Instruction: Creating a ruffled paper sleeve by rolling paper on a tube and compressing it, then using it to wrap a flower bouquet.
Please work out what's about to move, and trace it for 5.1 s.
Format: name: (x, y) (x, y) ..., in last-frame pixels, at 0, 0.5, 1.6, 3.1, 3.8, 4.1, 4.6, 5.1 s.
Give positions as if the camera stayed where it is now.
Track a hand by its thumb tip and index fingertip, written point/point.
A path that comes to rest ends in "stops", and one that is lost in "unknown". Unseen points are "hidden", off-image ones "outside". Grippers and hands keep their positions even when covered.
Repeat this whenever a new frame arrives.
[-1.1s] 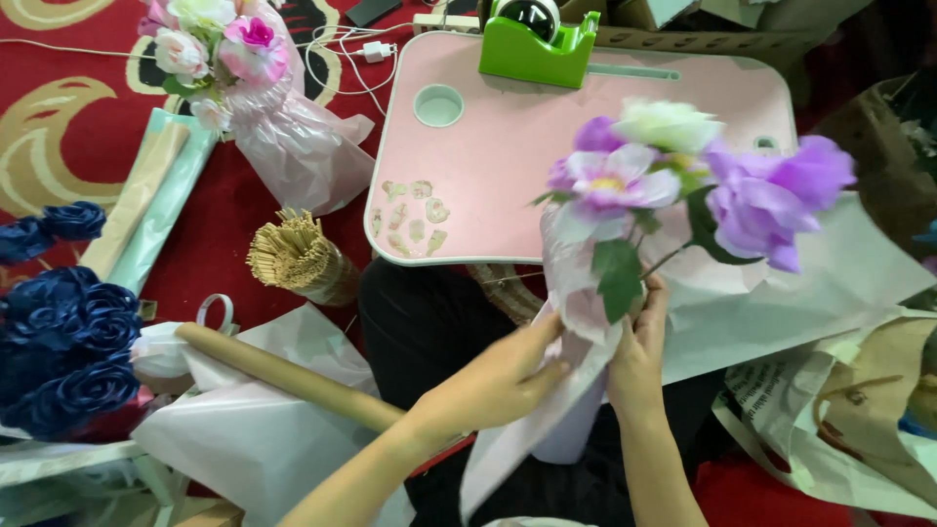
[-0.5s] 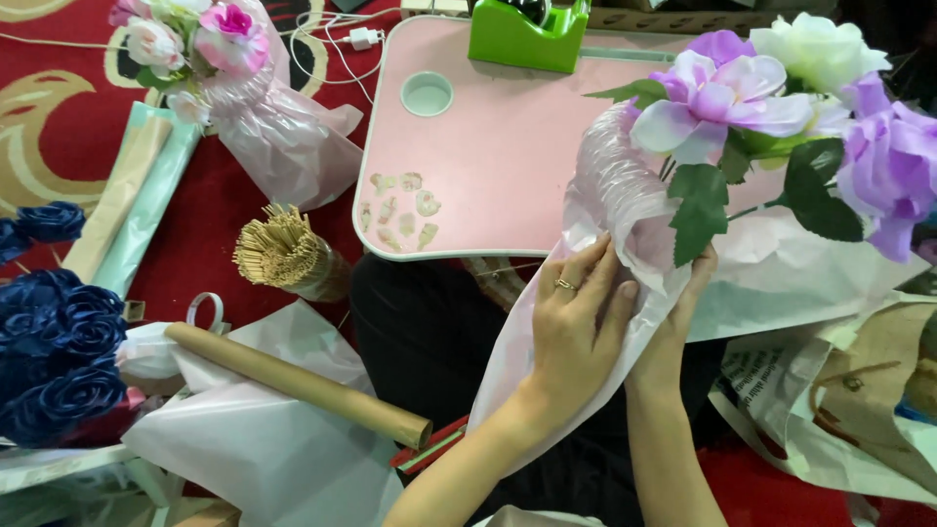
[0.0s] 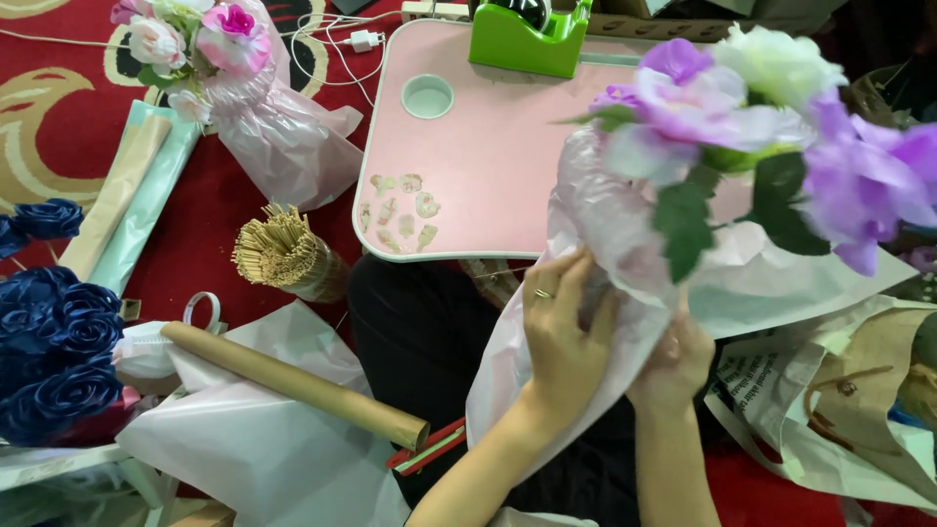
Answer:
purple and white flower bouquet: (754, 146) (748, 153) (770, 177) (726, 167) (723, 172) (710, 174) (682, 163) (704, 165)
pale pink ruffled paper sleeve: (615, 246) (599, 242) (607, 251) (567, 241) (563, 244) (557, 246) (541, 262) (554, 255)
left hand: (618, 289)/(597, 254) (614, 276)/(591, 258) (631, 304)/(621, 296) (595, 292)/(585, 259) (605, 308)/(582, 264) (599, 307)/(577, 263) (580, 323)/(547, 260) (588, 315)/(559, 267)
right hand: (658, 336)/(664, 243) (636, 305)/(657, 290) (629, 294)/(666, 262) (579, 246)/(604, 259) (601, 278)/(620, 271) (596, 277)/(608, 282) (620, 298)/(633, 270) (584, 294)/(619, 265)

